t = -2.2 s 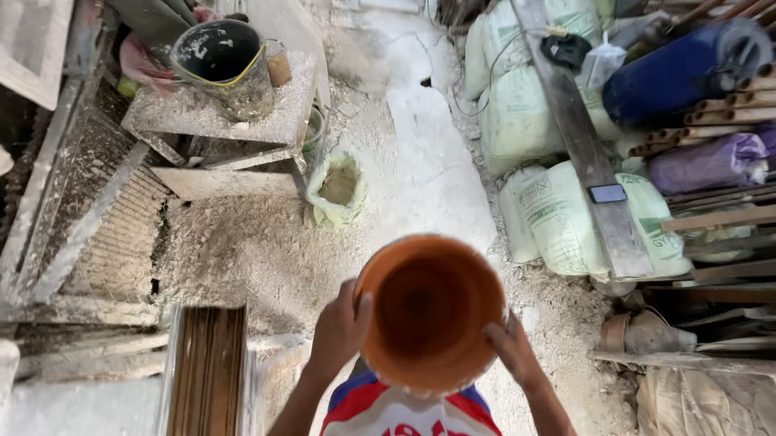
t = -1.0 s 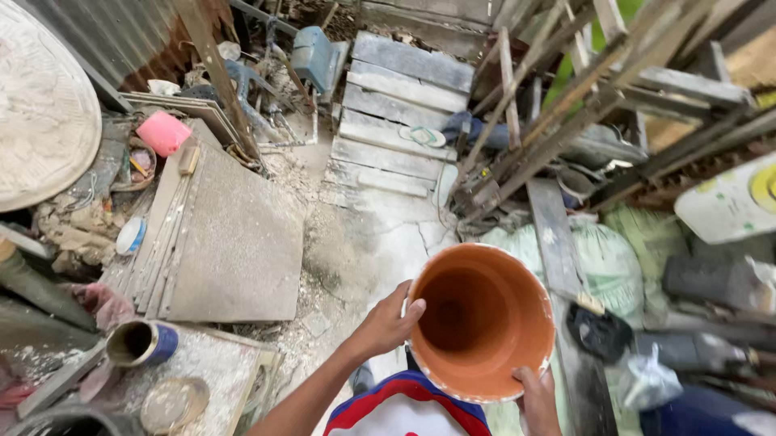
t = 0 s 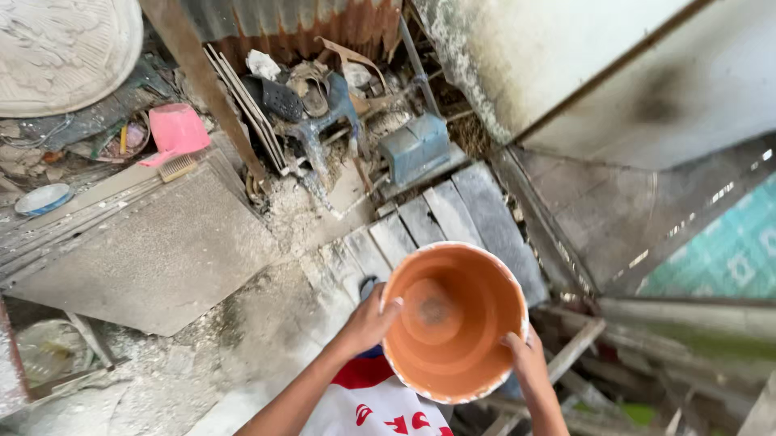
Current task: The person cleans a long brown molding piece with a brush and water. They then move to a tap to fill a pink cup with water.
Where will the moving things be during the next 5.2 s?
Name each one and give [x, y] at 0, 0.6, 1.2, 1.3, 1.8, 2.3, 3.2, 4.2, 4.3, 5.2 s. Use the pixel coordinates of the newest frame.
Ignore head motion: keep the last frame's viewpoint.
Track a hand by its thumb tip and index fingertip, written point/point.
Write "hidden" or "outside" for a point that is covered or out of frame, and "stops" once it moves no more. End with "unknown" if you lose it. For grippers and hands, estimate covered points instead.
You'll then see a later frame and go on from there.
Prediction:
orange plastic bucket: [453, 322] [458, 175] [407, 225] [393, 243] [311, 304] [278, 312] [273, 288] stops
pink plastic cup with handle: [178, 131] [178, 131] [178, 131] [178, 131] [178, 131] [178, 131] [170, 132] [293, 202] stops
left hand: [399, 303]/[397, 289] [419, 191]/[394, 186] [432, 285]/[385, 289] [416, 298]/[376, 303] [343, 317]/[335, 323] [304, 304]/[302, 312] [162, 155]/[147, 140] [303, 215]/[306, 222] stops
right hand: [508, 344]/[506, 321] [491, 151]/[482, 151] [407, 167]/[400, 170] [387, 188]/[374, 190] [342, 222]/[337, 220] [312, 219]/[303, 219] [303, 188]/[297, 190] [287, 191]/[285, 186] stops

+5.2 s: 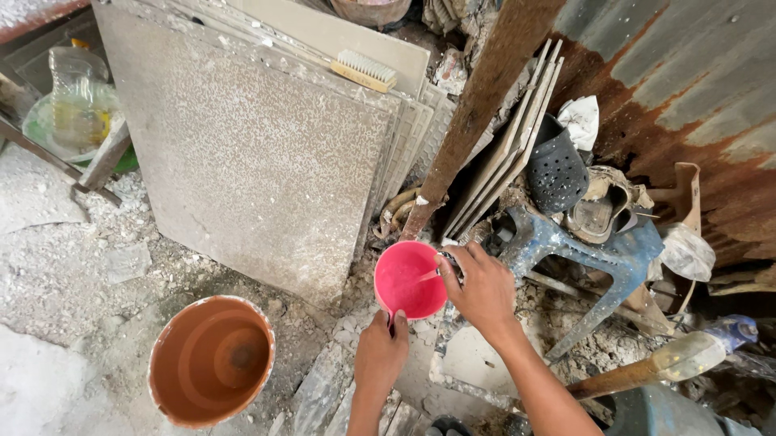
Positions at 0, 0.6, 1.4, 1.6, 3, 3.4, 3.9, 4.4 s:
right hand: [441, 260]/[448, 252] [441, 263]/[448, 253] [444, 261]/[450, 251] [461, 256]/[453, 244] [462, 265]/[447, 249] stops

